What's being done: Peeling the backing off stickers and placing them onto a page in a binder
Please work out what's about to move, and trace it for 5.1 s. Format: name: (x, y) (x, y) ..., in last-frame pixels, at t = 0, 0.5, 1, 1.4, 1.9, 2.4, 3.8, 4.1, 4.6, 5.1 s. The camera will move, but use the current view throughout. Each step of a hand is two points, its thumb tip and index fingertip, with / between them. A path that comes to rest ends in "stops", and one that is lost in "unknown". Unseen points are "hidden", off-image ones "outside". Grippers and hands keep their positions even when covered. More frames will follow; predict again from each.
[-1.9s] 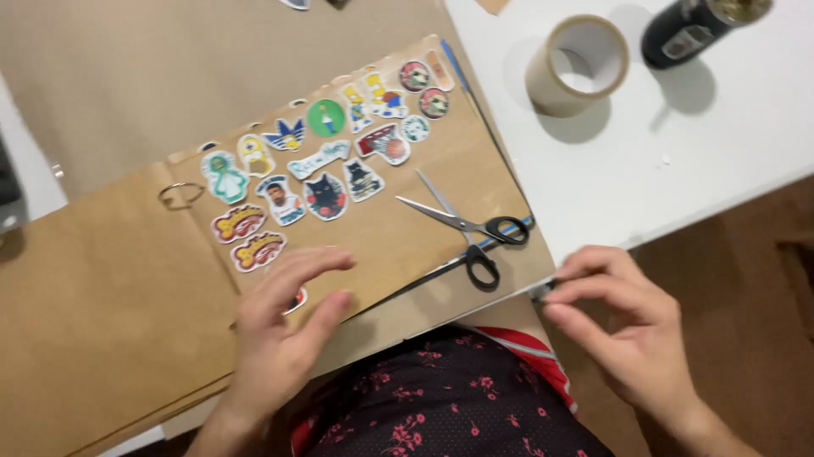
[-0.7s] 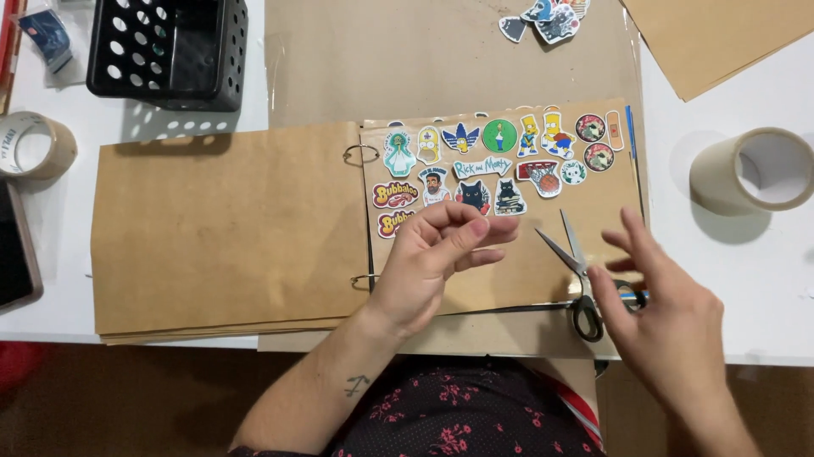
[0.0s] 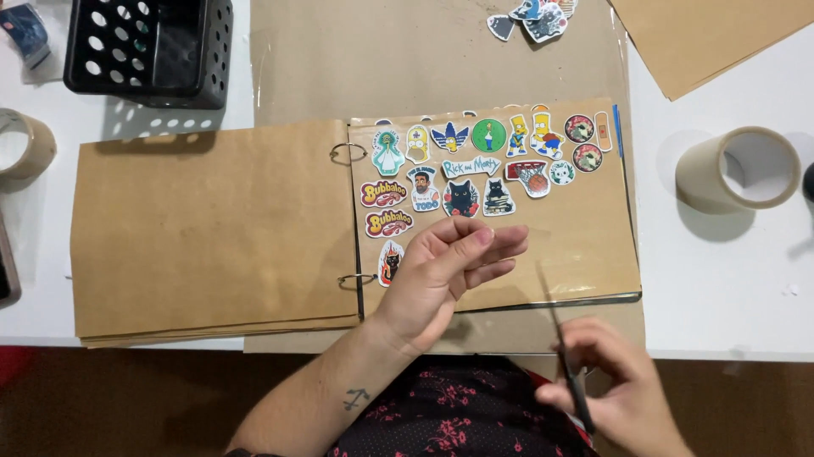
black-handled scissors: (563, 353) (533, 330) (534, 328) (552, 326) (587, 256) stops
small piece of clear tape: (519, 236) (518, 239) (519, 240) (532, 232) (531, 277) (516, 283) (515, 332) (514, 330) (514, 333) hidden
left hand: (485, 236)/(491, 238) (493, 243)/(494, 241) (494, 243)/(496, 242) (477, 253)/(475, 173) (493, 302)/(493, 222) (508, 294)/(486, 237) (498, 393)/(480, 405) (508, 326)/(461, 225) (511, 340)/(495, 224) (371, 246)/(390, 211)
right hand: (537, 393)/(559, 360) (503, 366)/(521, 329) (503, 358)/(523, 324) (529, 366)/(543, 322) (593, 298)/(607, 247) (526, 299)/(531, 276) (521, 324)/(518, 330) (524, 336)/(518, 334) (560, 338)/(529, 333) (557, 87)/(584, 34)

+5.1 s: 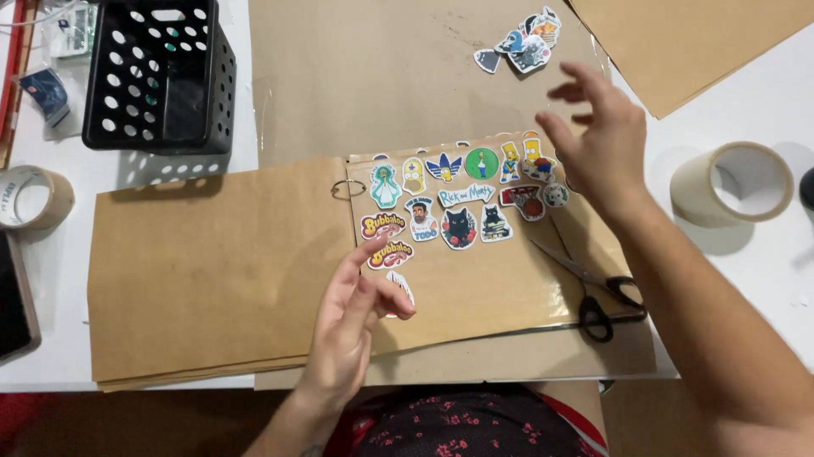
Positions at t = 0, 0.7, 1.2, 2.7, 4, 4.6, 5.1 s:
black cat with flowers sticker: (530, 53) (546, 91) (476, 313) (421, 275) (417, 268) (424, 264) (429, 265)
left hand: (366, 280)/(385, 243) (375, 285)/(345, 237) (461, 324)/(430, 259) (459, 360)/(420, 317) (478, 365)/(423, 320) (493, 370)/(441, 301) (465, 369)/(426, 316)
right hand: (539, 115)/(560, 65) (572, 85)/(620, 40) (491, 348)/(514, 319) (434, 264)/(437, 242) (438, 256)/(449, 238) (438, 255)/(453, 245) (441, 286)/(434, 261)

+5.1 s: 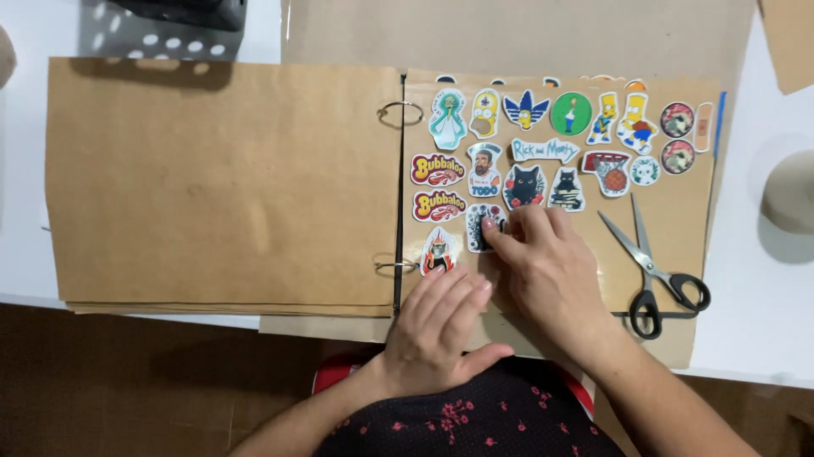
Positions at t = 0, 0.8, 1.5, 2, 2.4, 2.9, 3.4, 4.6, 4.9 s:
small piece of clear tape: hidden hidden (534, 343) (562, 424) (569, 405) (579, 408) (569, 407) (569, 337) (563, 346)
left hand: (516, 353)/(485, 290) (465, 402)/(499, 327) (474, 403)/(479, 387) outside outside (566, 393)/(566, 322) (558, 409)/(559, 311) (605, 414)/(612, 386) outside/(618, 427)
right hand: (492, 251)/(489, 222) (523, 323)/(505, 285) (549, 351)/(533, 344) (573, 407)/(561, 420) (582, 416)/(567, 414) (616, 451)/(595, 408) (611, 442)/(600, 412) (584, 326)/(567, 328) (583, 336)/(571, 337)

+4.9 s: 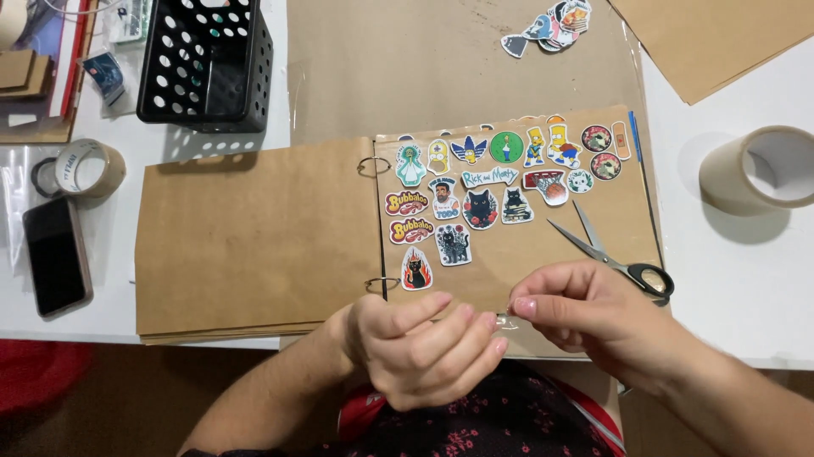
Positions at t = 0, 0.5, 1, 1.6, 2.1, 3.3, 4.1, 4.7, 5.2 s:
blue shark sticker: (541, 28) (541, 28) (541, 28) (541, 28) hidden (535, 25) (473, 236) (446, 317) (432, 344)
left hand: (483, 353)/(499, 338) (496, 346)/(510, 344) (498, 358)/(509, 346) (499, 319)/(493, 289) (506, 306)/(480, 272) (344, 218)/(371, 221) (426, 249)/(425, 232) (431, 356)/(445, 336) (433, 371)/(439, 360)
right hand: (519, 308)/(514, 313) (525, 318)/(524, 326) (525, 318)/(517, 327) (519, 325)/(518, 314) (531, 336)/(519, 314) (544, 31)/outside (501, 252)/(484, 243) (487, 344)/(480, 331) (474, 390)/(459, 362)

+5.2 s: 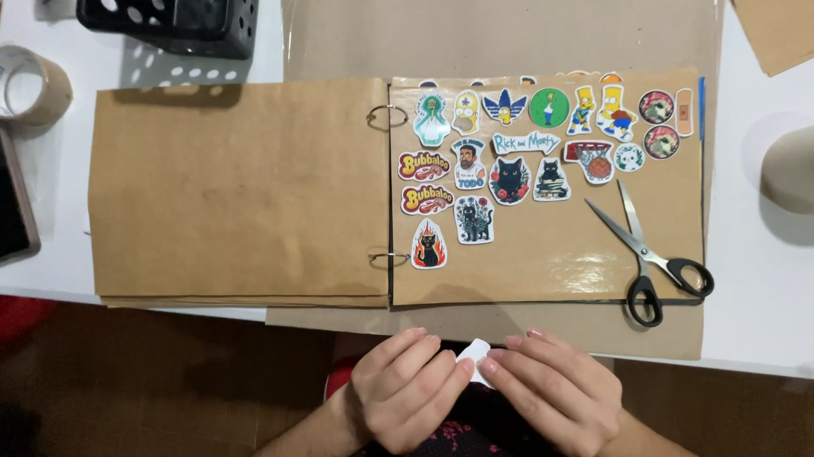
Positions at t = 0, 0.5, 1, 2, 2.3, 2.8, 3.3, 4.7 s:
blue shark sticker: (476, 361) (429, 306) (452, 274) (428, 284) (420, 284) (422, 284) (430, 285) (440, 286)
left hand: (460, 378)/(466, 364) (435, 337)/(412, 322) (454, 340)/(435, 307) (447, 336)/(438, 306) (445, 336)/(439, 309) (442, 334)/(434, 311) (444, 334)/(432, 313) (496, 303)/(481, 288)
right hand: (505, 400)/(486, 365) (454, 312)/(460, 283) (479, 272)/(499, 249) (444, 281)/(462, 259) (436, 280)/(455, 259) (437, 280)/(457, 258) (445, 284)/(466, 263) (774, 196)/outside

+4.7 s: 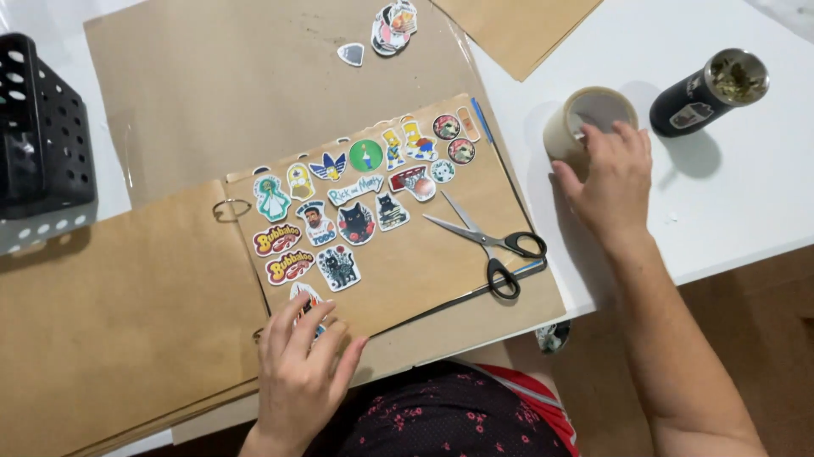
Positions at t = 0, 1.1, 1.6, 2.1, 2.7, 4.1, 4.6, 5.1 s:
black-handled scissors: (485, 240) (485, 240) (485, 240) (485, 240) (485, 240) (487, 236) (523, 384) (468, 396)
small piece of clear tape: hidden hidden hidden hidden (491, 361) (394, 332) (390, 326) (404, 339)
left hand: (362, 340)/(345, 331) (378, 347)/(388, 341) (266, 358)/(281, 349) (263, 364)/(278, 355) (425, 384)/(428, 346) (364, 342)/(362, 352) (361, 340)/(359, 350) (380, 346)/(375, 357)
right hand: (557, 166)/(584, 130) (552, 177)/(557, 166) (696, 315)/(641, 302) (649, 313)/(644, 313) (492, 376)/(496, 374) (507, 283)/(490, 233) outside/(509, 407) outside/(458, 415)

